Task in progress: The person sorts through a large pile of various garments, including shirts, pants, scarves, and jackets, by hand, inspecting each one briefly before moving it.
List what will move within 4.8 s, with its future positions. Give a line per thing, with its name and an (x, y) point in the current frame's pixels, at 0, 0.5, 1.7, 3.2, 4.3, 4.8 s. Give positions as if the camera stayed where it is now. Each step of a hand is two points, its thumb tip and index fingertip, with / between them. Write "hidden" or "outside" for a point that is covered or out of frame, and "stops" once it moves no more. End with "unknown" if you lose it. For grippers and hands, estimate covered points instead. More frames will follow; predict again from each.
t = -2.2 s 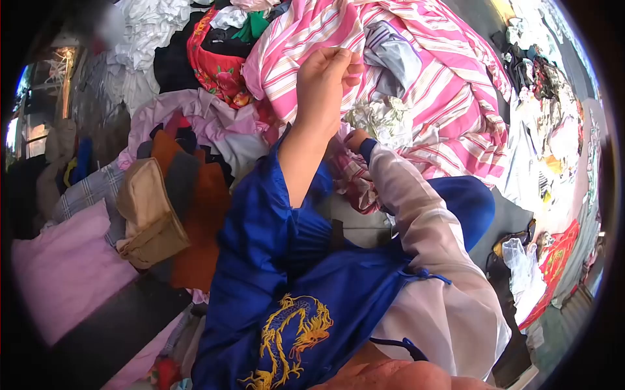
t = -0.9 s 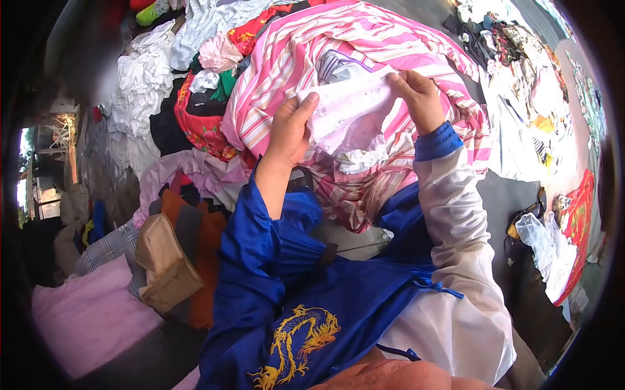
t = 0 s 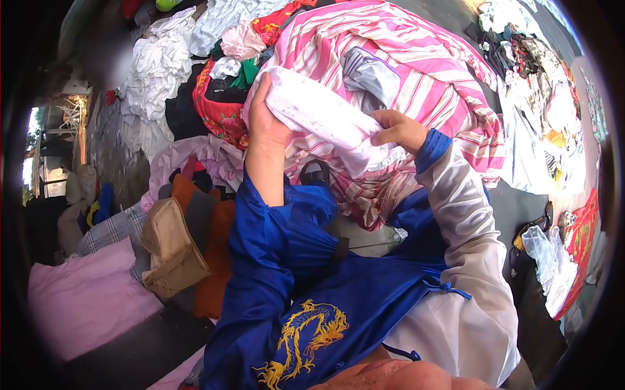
pale pink patterned garment: (327, 117) (328, 102) (560, 108) stops
white garment with green leaf print: (381, 150) (381, 150) (381, 150) (371, 112) (439, 140) (412, 150)
left hand: (265, 75)/(278, 69) (228, 80)/(241, 71) (354, 90)/(354, 89) (342, 77)/(355, 73) (425, 144)/(415, 101) (394, 129)/(397, 114)
right hand: (372, 142)/(365, 136) (406, 128)/(401, 120) (407, 101)/(407, 100) (399, 98)/(393, 96) (429, 95)/(425, 98) (420, 124)/(419, 124)

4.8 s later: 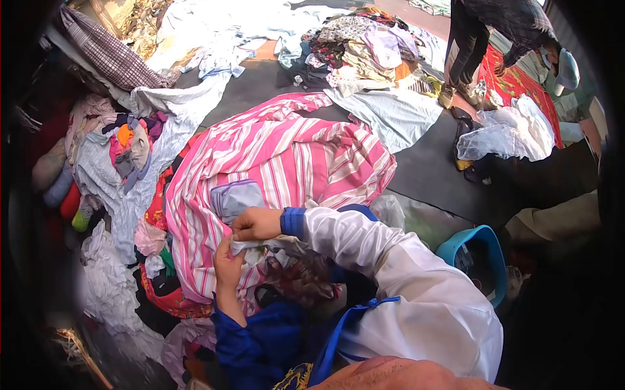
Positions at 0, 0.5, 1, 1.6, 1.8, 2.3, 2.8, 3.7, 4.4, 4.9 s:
white garment with green leaf print: (259, 253) (214, 251) (212, 233) (222, 212) (229, 228) (208, 225) (209, 236) (256, 243) (318, 16) hidden
left hand: (243, 248)/(238, 237) (150, 280)/(148, 272) (157, 272)/(153, 263) (148, 284)/(146, 277) (182, 256)/(186, 251) (149, 278)/(151, 271) (145, 280)/(146, 272) (229, 242)/(232, 241) (222, 242)/(222, 234) (192, 246)/(197, 243)
right hand: (238, 242)/(243, 237) (262, 232)/(261, 226) (256, 183)/(252, 176) (265, 143)/(266, 143) (256, 172)/(262, 169) (259, 145)/(258, 154) (265, 139)/(261, 145) (252, 222)/(246, 207) (295, 117)/(300, 102) (278, 214)/(285, 210)

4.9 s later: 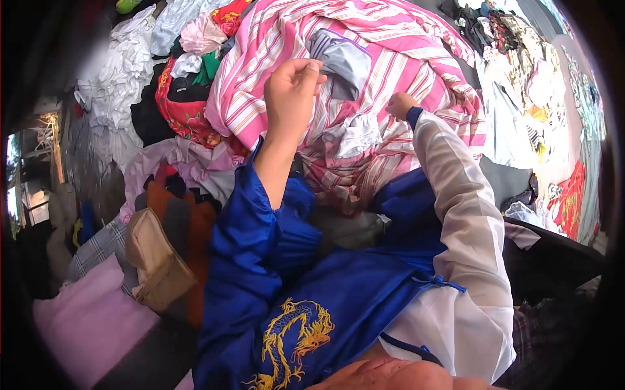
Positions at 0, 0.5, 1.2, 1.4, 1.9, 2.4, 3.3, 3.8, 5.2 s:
small white garment: (353, 136) (361, 126) (370, 92) (366, 105) (352, 113) (381, 166) hidden hidden hidden
pink polka-dot garment: hidden (345, 151) (345, 151) (345, 151) (345, 151) (345, 151) (345, 151) (348, 139) (373, 116)
left hand: (314, 64)/(320, 66) (298, 69)/(304, 71) (356, 107)/(359, 86) (311, 65)/(328, 71) (310, 65)/(309, 70) (366, 171)/(361, 148) (278, 94)/(278, 89) (297, 90)/(294, 86) (364, 106)/(355, 102)
right hand: (384, 107)/(391, 109) (368, 118)/(368, 119) (396, 75)/(379, 73) (400, 75)/(394, 78) (392, 106)/(388, 103) (373, 150)/(365, 145) (362, 97)/(362, 98) (343, 136)/(344, 144) (598, 197)/(597, 200)

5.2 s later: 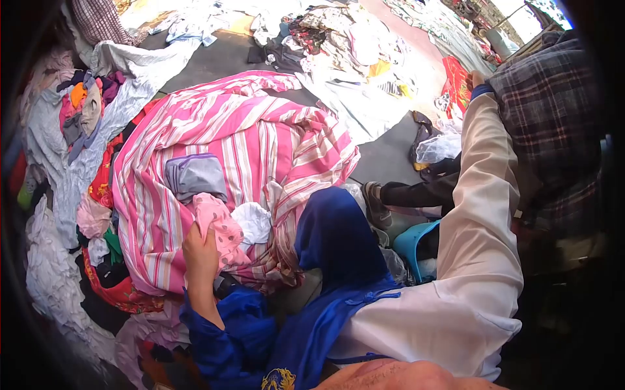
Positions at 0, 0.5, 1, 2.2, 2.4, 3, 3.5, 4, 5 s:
pink polka-dot garment: (220, 229) (210, 219) (175, 217) (202, 216) (183, 226) (175, 226) (156, 231) (186, 218) (191, 211)
left hand: (211, 225)/(207, 224) (195, 217)/(195, 210) (165, 226)/(169, 209) (155, 231)/(164, 223) (154, 231)/(159, 214) (190, 226)/(191, 231) (118, 253)/(122, 248) (177, 234)/(183, 221) (232, 253)/(232, 248)
right hand: (471, 70)/(472, 73) (348, 104)/(343, 96) (195, 232)/(194, 213) (204, 183)/(201, 191) (213, 168)/(204, 175) (196, 203)/(192, 208) (236, 130)/(227, 133) (214, 169)/(205, 173) (205, 157)/(180, 176)

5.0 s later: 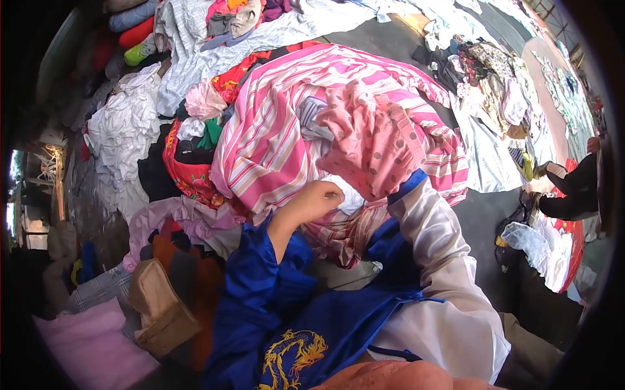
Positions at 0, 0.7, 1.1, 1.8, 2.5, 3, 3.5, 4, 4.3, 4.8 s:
pink polka-dot garment: (371, 138) (373, 149) (321, 131) (328, 152) (365, 237) (362, 266) (343, 198) (332, 151) (350, 195) hidden
left hand: (341, 200)/(342, 196) (332, 167)/(334, 155) (296, 147)/(295, 130) (341, 195)/(322, 151) (358, 245)/(356, 239) (359, 271)/(364, 261) (333, 203)/(342, 192) (329, 174)/(324, 143) (351, 219)/(352, 196) (77, 191)/(74, 191)
right hand: (378, 110)/(348, 110) (384, 120)/(366, 120) (352, 145)/(366, 104) (348, 170)/(335, 160) (363, 130)/(360, 121) (357, 135)/(359, 110) (351, 134)/(339, 130) (340, 163)/(329, 132) (357, 165)/(340, 145) (355, 157)/(349, 145)

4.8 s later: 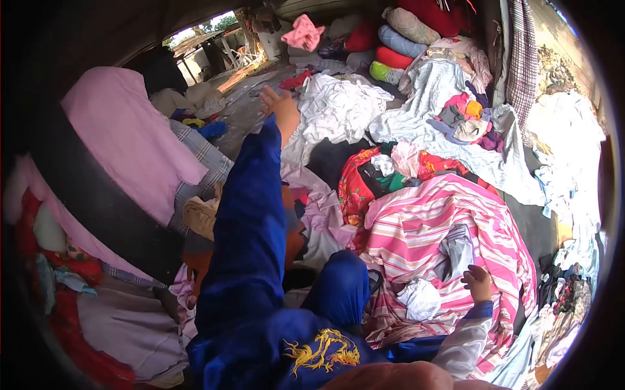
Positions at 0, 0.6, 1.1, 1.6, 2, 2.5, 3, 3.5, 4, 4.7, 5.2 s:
small white garment: (420, 298) (420, 298) (420, 298) (417, 290) (460, 227) (465, 259) (467, 242) (447, 234) (441, 284) (449, 255) (450, 284)
left hand: (332, 112)/(328, 109) (436, 299)/(436, 294) (404, 326)/(409, 325) (419, 306)/(422, 303) (447, 244)/(448, 230) (454, 235)/(453, 232) (440, 212)/(442, 208) (426, 202)/(428, 200) (444, 251)/(456, 266) (449, 235)/(460, 226) (446, 278)/(451, 282)
right hand: (467, 275)/(469, 267) (454, 273)/(455, 268) (430, 302)/(433, 300) (421, 283)/(426, 278) (462, 252)/(467, 251) (487, 262)/(487, 264) (488, 266)/(492, 259) (455, 264)/(459, 271) (382, 297)/(386, 293) (431, 273)/(421, 279) (457, 272)/(460, 269)

